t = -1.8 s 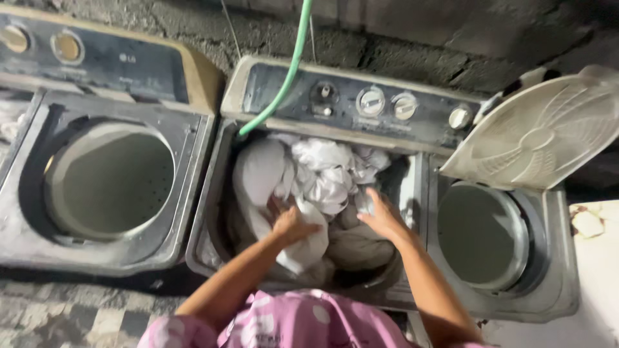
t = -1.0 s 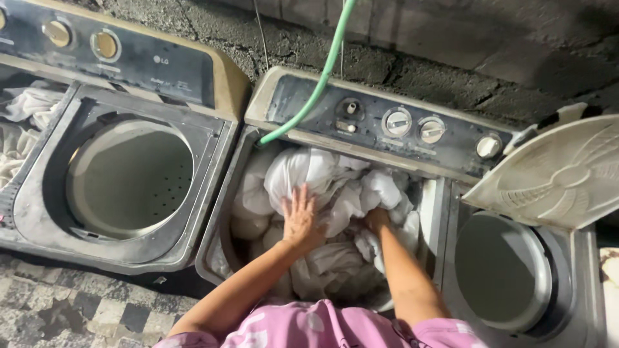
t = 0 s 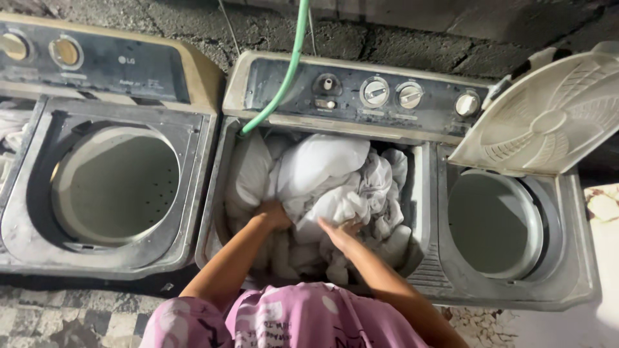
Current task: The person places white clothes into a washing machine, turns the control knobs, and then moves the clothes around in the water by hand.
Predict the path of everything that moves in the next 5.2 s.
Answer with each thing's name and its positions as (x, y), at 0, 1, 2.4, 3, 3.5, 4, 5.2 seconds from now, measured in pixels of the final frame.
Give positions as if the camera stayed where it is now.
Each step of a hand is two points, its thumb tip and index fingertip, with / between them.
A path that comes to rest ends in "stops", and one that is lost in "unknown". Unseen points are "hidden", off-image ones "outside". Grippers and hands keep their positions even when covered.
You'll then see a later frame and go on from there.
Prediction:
bundle of wet white clothes: (319, 201) (303, 223) (284, 234) (279, 223) (255, 220) (265, 222) (274, 216)
left hand: (285, 224)/(280, 218) (259, 254)/(259, 240) (229, 211)/(240, 189) (255, 274)/(257, 263) (263, 250)/(268, 260) (214, 204)/(226, 181) (242, 242)/(234, 216)
right hand: (321, 220)/(351, 214) (334, 214)/(344, 207) (332, 219)/(333, 206) (300, 213)/(310, 181) (253, 197)/(249, 186) (278, 266)/(287, 232) (273, 263)/(291, 223)

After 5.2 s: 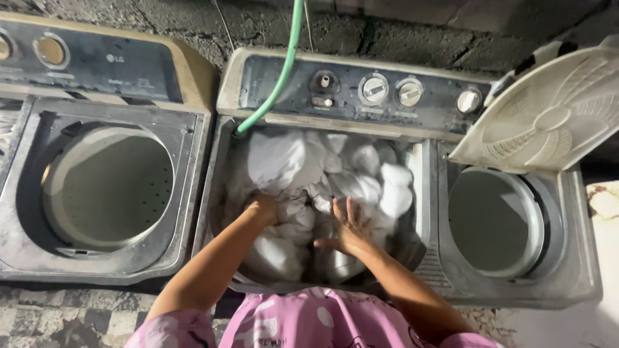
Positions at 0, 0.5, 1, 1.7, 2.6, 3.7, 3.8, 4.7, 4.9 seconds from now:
bundle of wet white clothes: (317, 198) (311, 203) (318, 208) (291, 230) (309, 201) (313, 195) (316, 196) (315, 198) (311, 201)
left hand: (286, 224)/(276, 200) (318, 268)/(316, 250) (314, 255)/(307, 226) (272, 222)/(262, 207) (311, 225)/(299, 207) (287, 218)/(263, 199) (293, 226)/(271, 209) (282, 208)/(274, 191) (268, 188)/(266, 171)
right hand: (322, 242)/(336, 205) (323, 222)/(324, 204) (340, 213)/(341, 201) (354, 254)/(342, 204) (297, 272)/(293, 262) (358, 215)/(367, 197) (350, 227)/(362, 210) (340, 233)/(345, 216) (309, 247)/(315, 238)

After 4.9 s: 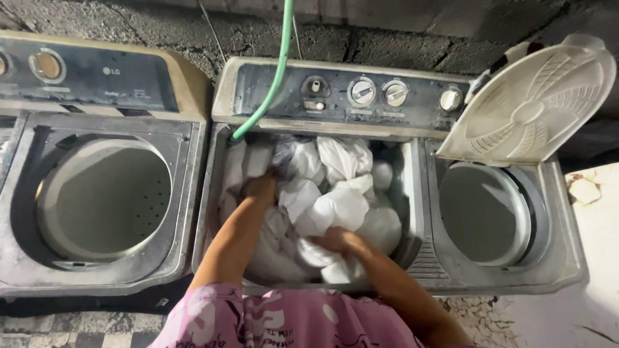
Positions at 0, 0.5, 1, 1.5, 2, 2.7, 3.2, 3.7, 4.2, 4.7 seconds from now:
bundle of wet white clothes: (311, 208) (320, 201) (320, 194) (347, 200) (350, 177) stops
left hand: (273, 192)/(271, 176) (292, 211)/(270, 186) (304, 201)/(287, 189) (353, 231)/(334, 203) (313, 261)/(308, 241) (111, 274)/(80, 245) outside outside outside outside
right hand: (313, 252)/(318, 245) (359, 186)/(369, 163) (353, 243)/(359, 237) (373, 225)/(371, 216) (321, 248)/(326, 242) (136, 263)/(131, 252) outside/(1, 214) outside outside outside

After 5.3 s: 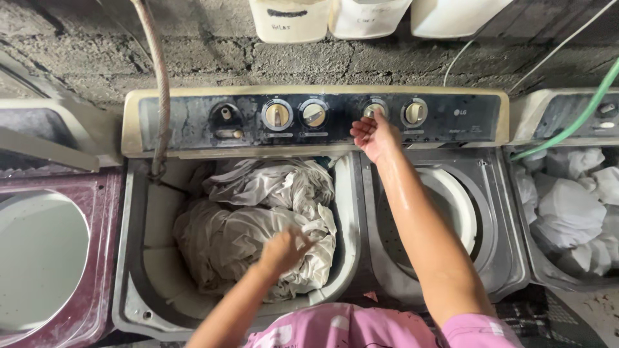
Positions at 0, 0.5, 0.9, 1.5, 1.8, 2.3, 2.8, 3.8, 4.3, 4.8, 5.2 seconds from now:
gold washer control knob: (374, 113) (380, 101) (392, 93) hidden hidden hidden hidden hidden hidden hidden hidden
silver-white washer control knob: hidden hidden hidden hidden hidden hidden (23, 127) (64, 134) (84, 140) (76, 146) (99, 136)
left hand: (318, 242)/(304, 242) (336, 269)/(325, 263) (352, 267)/(342, 263) (243, 313)/(238, 300) outside/(126, 343) (14, 339)/(8, 323) outside outside outside outside outside
right hand: (377, 109)/(364, 121) (380, 95)/(369, 106) (385, 88)/(385, 96) (269, 211)/(275, 210) (134, 309)/(130, 295) (41, 290)/(38, 283) outside (99, 122)/(107, 118) (120, 140)/(125, 135) (108, 151)/(127, 141) (129, 136)/(142, 128)

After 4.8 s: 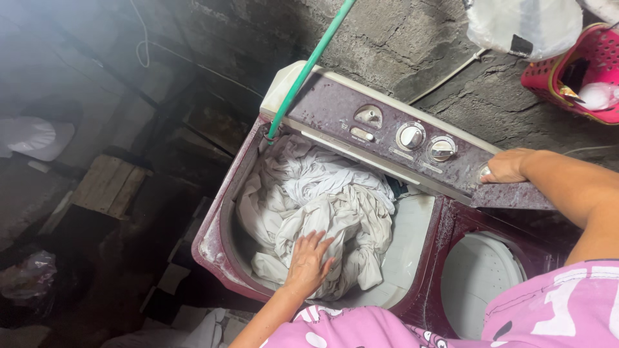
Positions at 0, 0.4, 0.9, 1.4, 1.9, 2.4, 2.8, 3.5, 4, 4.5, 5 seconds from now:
silver-white washer control knob: (488, 174) (487, 165) (512, 168) hidden hidden hidden hidden hidden hidden hidden hidden
left hand: (331, 260)/(332, 240) (330, 260)/(330, 237) (357, 268)/(355, 241) outside outside outside outside outside outside outside outside
right hand: (483, 182)/(497, 176) (477, 166)/(482, 161) (406, 285)/(412, 267) outside outside outside outside outside outside outside outside

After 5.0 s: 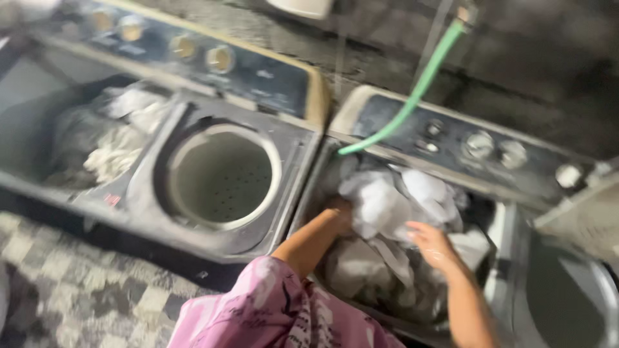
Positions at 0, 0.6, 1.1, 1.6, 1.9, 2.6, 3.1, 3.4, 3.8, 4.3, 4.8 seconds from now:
bundle of wet white clothes: (397, 232) (378, 234) (391, 229) (396, 238) (388, 250) (365, 248) (360, 249) (358, 249) (350, 246) (355, 242) (369, 230)
left hand: (355, 226)/(356, 202) (364, 269)/(363, 252) (353, 251)/(354, 236) (358, 246)/(357, 218) (343, 226)/(349, 202) (375, 303)/(376, 298) (323, 245)/(317, 236) (332, 296)/(332, 290) (357, 298)/(363, 295) (336, 223)/(337, 194) (321, 280)/(318, 247)
right hand: (410, 236)/(408, 225) (431, 55)/(445, 33) (463, 24)/(474, 8) (432, 38)/(455, 11) (384, 206)/(408, 177) (377, 265)/(380, 259) (379, 254)/(378, 254) (373, 283)/(376, 269) (381, 242)/(416, 221) (386, 251)/(384, 243) (382, 309)/(384, 258)

